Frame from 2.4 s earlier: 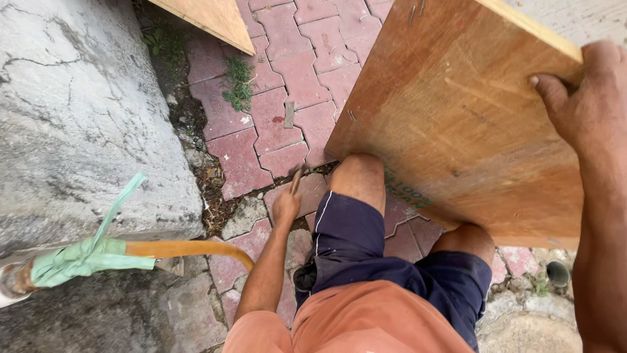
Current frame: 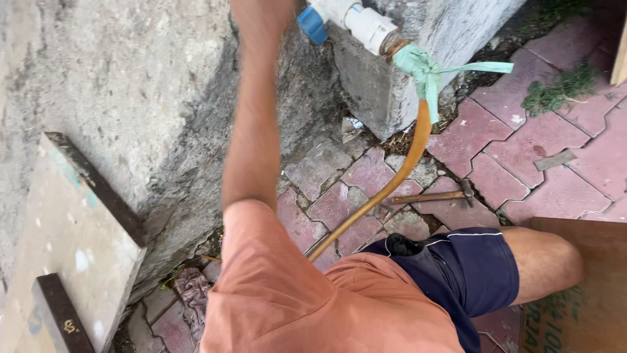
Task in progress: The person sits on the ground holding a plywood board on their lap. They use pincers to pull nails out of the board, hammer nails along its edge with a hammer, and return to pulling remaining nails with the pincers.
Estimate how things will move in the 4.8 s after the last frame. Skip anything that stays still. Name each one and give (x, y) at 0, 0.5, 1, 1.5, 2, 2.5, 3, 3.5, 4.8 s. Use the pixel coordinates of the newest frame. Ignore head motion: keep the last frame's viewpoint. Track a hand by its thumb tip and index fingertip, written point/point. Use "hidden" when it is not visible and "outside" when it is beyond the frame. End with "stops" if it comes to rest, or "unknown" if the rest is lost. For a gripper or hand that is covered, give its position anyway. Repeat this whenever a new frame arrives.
red-handled pincers: hidden hidden hidden (461, 237) (512, 243) outside outside outside outside

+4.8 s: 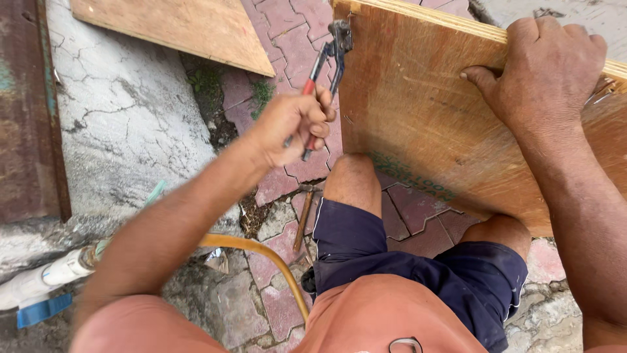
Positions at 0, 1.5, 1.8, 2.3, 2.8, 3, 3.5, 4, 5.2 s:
large brown plywood board: (460, 113) (445, 108) (449, 108) stops
red-handled pincers: (325, 76) (306, 50) (308, 101) (328, 76) (317, 70) (318, 70) (312, 63) (307, 63) (325, 81)
left hand: (319, 117)/(321, 105) (285, 94)/(297, 91) (293, 138)/(313, 122) (313, 120)/(323, 111) (296, 108)/(302, 106) (298, 101)/(300, 89) (291, 98)/(290, 70) (294, 94)/(293, 87) (318, 128)/(327, 116)
right hand: (482, 85)/(526, 62) (484, 87)/(520, 64) (490, 82)/(530, 56) (498, 79)/(544, 51) (495, 84)/(539, 59) (493, 86)/(534, 60) (490, 85)/(530, 58) (484, 82)/(521, 58) (476, 87)/(515, 65)

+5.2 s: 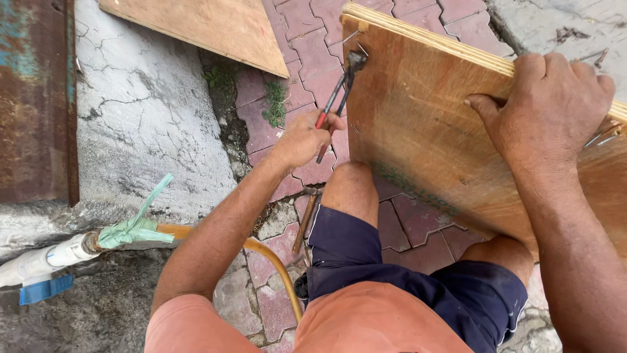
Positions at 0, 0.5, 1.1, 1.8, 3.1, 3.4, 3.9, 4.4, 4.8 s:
large brown plywood board: (460, 132) (460, 135) (452, 134) (465, 132) (444, 134) (449, 134) (468, 140) (484, 148) (487, 147)
red-handled pincers: (338, 96) (335, 82) (342, 90) (355, 103) (313, 95) (327, 104) (340, 130) (348, 126) (347, 129)
left hand: (327, 141)/(337, 130) (310, 117)/(311, 119) (332, 117)/(336, 112) (351, 148)/(350, 133) (291, 128)/(299, 118) (307, 141)/(324, 125) (307, 153)/(348, 135) (313, 161)/(356, 137) (313, 163)/(356, 139)
right hand: (488, 115)/(529, 99) (489, 115)/(530, 99) (496, 119)/(537, 100) (499, 114)/(540, 99) (482, 130)/(519, 117) (485, 127)/(525, 113) (521, 140)/(574, 123) (552, 160)/(613, 144) (555, 163)/(617, 143)

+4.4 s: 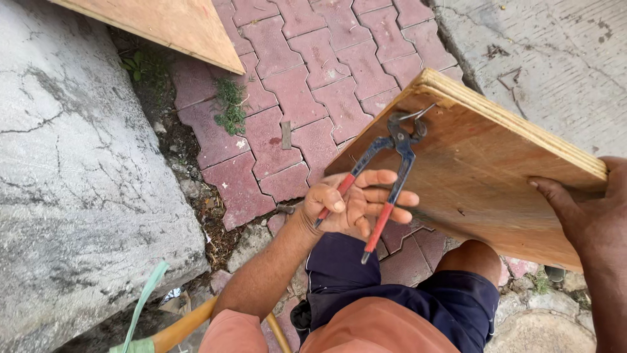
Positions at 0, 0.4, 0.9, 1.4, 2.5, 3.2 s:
red-handled pincers: (382, 167) (384, 171) (388, 171) (414, 179) (418, 167) (403, 185)
left hand: (340, 206)/(393, 180) (342, 209)/(397, 183) (349, 214)/(364, 201) (404, 242)/(402, 221) (426, 224)/(424, 198) (387, 237)/(419, 199)
right hand: (541, 189)/(589, 178) (546, 194)/(600, 181) (551, 195)/(606, 186) (538, 190)/(578, 184) (524, 172)/(579, 163) (523, 168)/(575, 157)

